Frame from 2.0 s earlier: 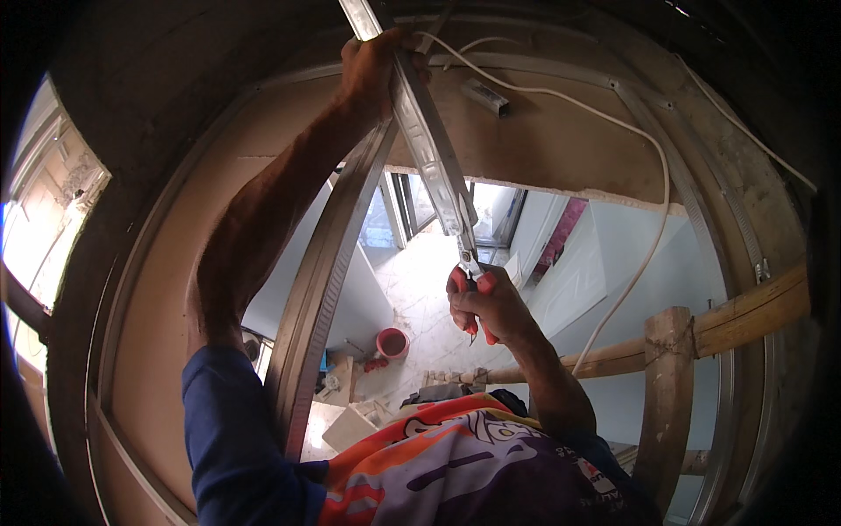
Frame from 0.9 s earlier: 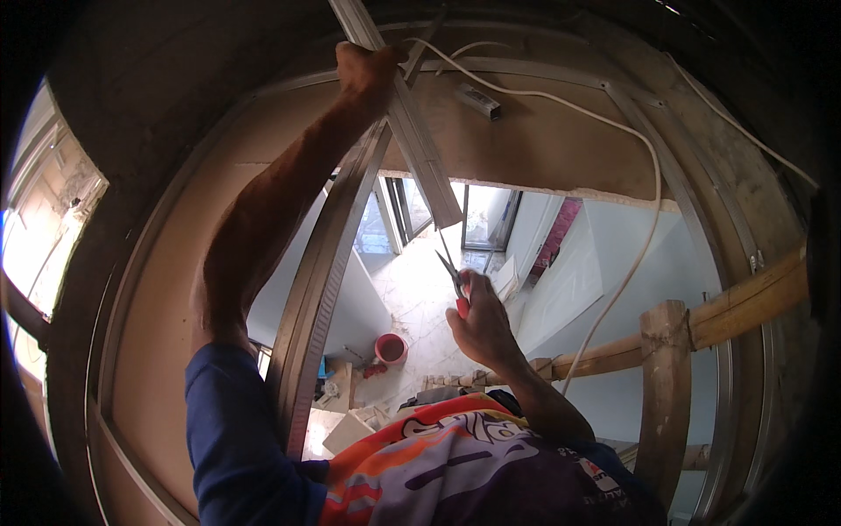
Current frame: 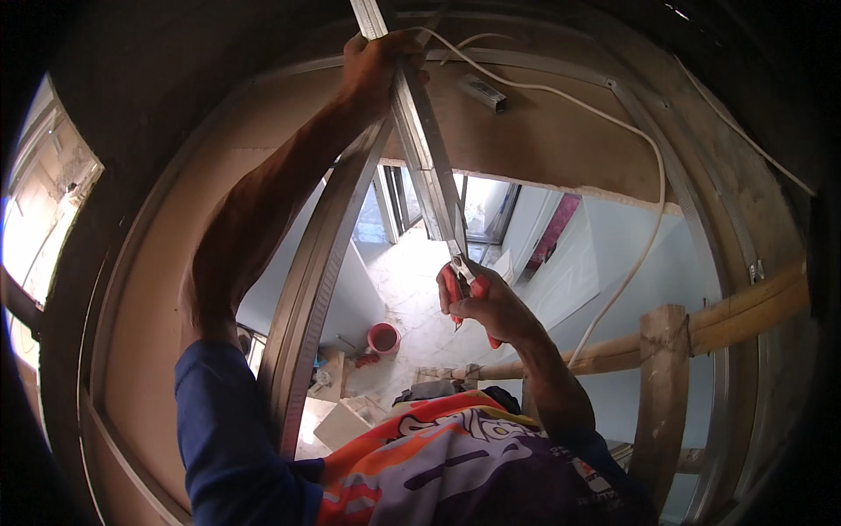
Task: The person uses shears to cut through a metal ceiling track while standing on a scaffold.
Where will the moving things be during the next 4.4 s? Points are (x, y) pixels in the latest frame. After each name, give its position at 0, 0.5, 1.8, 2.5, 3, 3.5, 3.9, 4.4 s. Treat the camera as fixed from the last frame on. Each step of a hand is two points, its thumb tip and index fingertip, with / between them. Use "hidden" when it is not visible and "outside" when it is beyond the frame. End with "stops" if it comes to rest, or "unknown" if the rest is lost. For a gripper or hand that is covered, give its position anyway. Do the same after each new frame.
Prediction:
left hand: (409, 37)/(412, 46) (414, 36)/(416, 42) (398, 27)/(396, 34) (411, 38)/(405, 40) (390, 37)/(391, 43) (410, 48)/(403, 50) (401, 56)/(389, 57) (400, 45)/(394, 49)
right hand: (451, 309)/(444, 290) (443, 306)/(448, 309) (446, 309)/(444, 276) (449, 303)/(447, 278) (445, 309)/(444, 282) (444, 309)/(443, 268) (448, 306)/(443, 276) (444, 308)/(442, 302)

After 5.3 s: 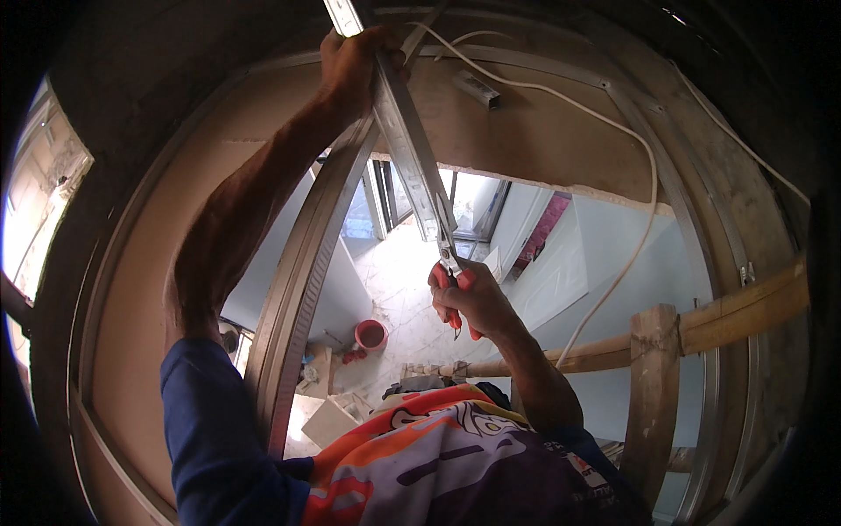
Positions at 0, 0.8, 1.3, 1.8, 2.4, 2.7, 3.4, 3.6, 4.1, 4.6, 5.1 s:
silver metal ceiling track: (394, 114) (381, 92) (381, 98) (392, 104) (398, 117) (393, 123) (402, 122) (401, 110) (400, 95) (431, 91) (427, 89)
red-handled metal shears: (448, 260) (434, 288) (476, 256) (475, 254) (472, 260) (463, 265) (487, 284) (494, 294) (501, 262) (492, 232) (489, 232)
left hand: (391, 35)/(391, 41) (382, 12)/(381, 22) (380, 15)/(380, 25) (398, 22)/(391, 26) (409, 41)/(401, 47) (414, 49)/(409, 52) (418, 36)/(432, 38) (415, 21)/(421, 34) (413, 13)/(385, 8) (461, 21)/outside (458, 38)/outside
right hand: (437, 294)/(437, 289) (426, 313)/(438, 278) (476, 282)/(506, 237) (477, 280)/(505, 235) (482, 273)/(491, 244) (481, 274)/(475, 251) (486, 291)/(475, 267) (487, 300)/(485, 268) (512, 285)/(527, 242) (500, 259)/(525, 216) (502, 262)/(524, 211)

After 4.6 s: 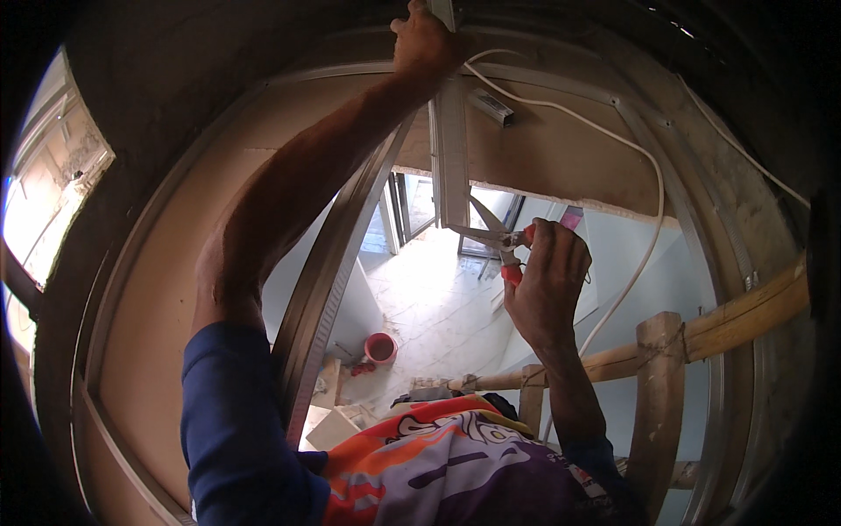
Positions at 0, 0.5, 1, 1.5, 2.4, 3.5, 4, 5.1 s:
silver metal ceiling track: (448, 108) (443, 106) (456, 115) (458, 117) (401, 55) (452, 78) (476, 104) (561, 100)
red-handled metal shears: (505, 242) (502, 242) (498, 238) (498, 242) (512, 262) (561, 225) (589, 233) (618, 240)
left hand: (476, 41)/(429, 11) (473, 57)/(428, 19) (477, 69)/(448, 37) (481, 65)/(448, 37) (374, 12)/(381, 11) (418, 52)/(433, 61) (446, 77)/(456, 89) (573, 114)/(585, 76)
right hand: (512, 269)/(536, 227) (514, 272)/(535, 221) (503, 259)/(522, 221) (503, 250)/(499, 235) (483, 291)/(505, 246) (540, 239)/(537, 238) (572, 246)/(566, 244) (603, 238)/(591, 223)

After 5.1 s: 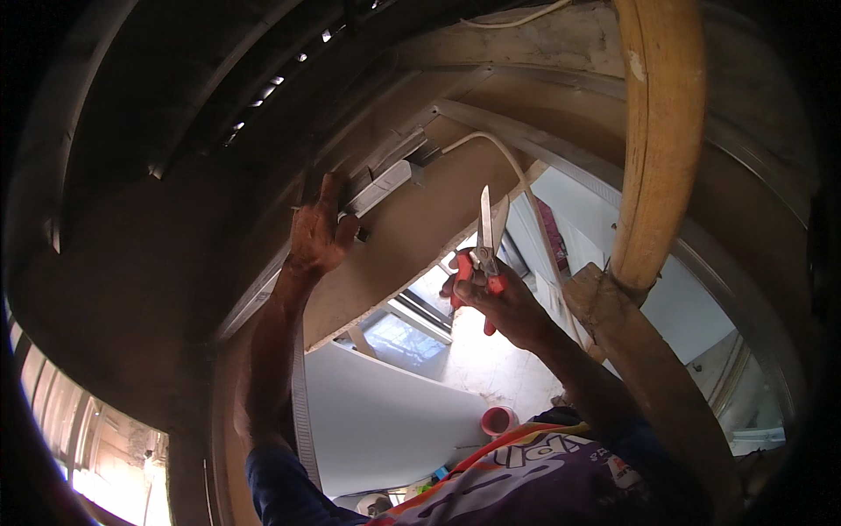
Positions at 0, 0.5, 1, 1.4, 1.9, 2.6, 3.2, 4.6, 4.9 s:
silver metal ceiling track: (344, 214) (321, 218) (327, 221) (327, 221) (325, 215) (332, 208) (298, 220) (285, 147) (286, 180)
red-handled metal shears: (485, 258) (475, 236) (458, 236) (496, 230) (449, 224) (520, 216) (494, 239) (429, 137) (461, 164)
left hand: (361, 213)/(343, 173) (383, 195)/(356, 168) (406, 199)/(359, 189) (405, 198)/(358, 187) (404, 194)/(356, 189) (407, 190)/(359, 170) (381, 188)/(345, 162) (322, 146)/(327, 98) (326, 159)/(327, 128)
right hand: (459, 280)/(455, 267) (483, 252)/(462, 256) (464, 254)/(461, 277) (497, 233)/(478, 259) (453, 242)/(455, 269) (495, 228)/(485, 248) (483, 273)/(484, 256) (431, 169)/(432, 123) (459, 198)/(461, 162)

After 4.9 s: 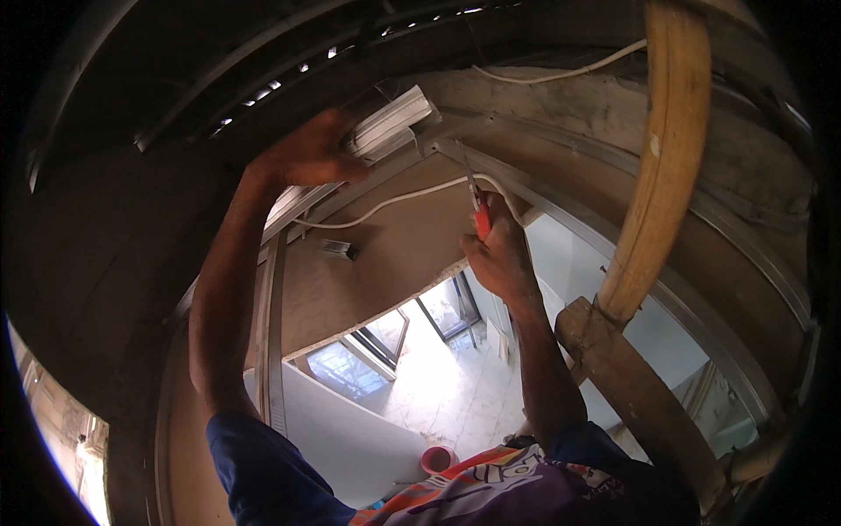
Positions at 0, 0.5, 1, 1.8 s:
silver metal ceiling track: (315, 181) (331, 210) (336, 212) (303, 160)
red-handled metal shears: (477, 204) (457, 208) (455, 206) (479, 217)
left hand: (364, 171)/(365, 142) (378, 203)/(379, 177) (384, 199)/(385, 176) (350, 118)/(353, 134)
right hand: (470, 234)/(477, 202) (461, 242)/(473, 221) (456, 235)/(465, 227) (467, 245)/(463, 233)

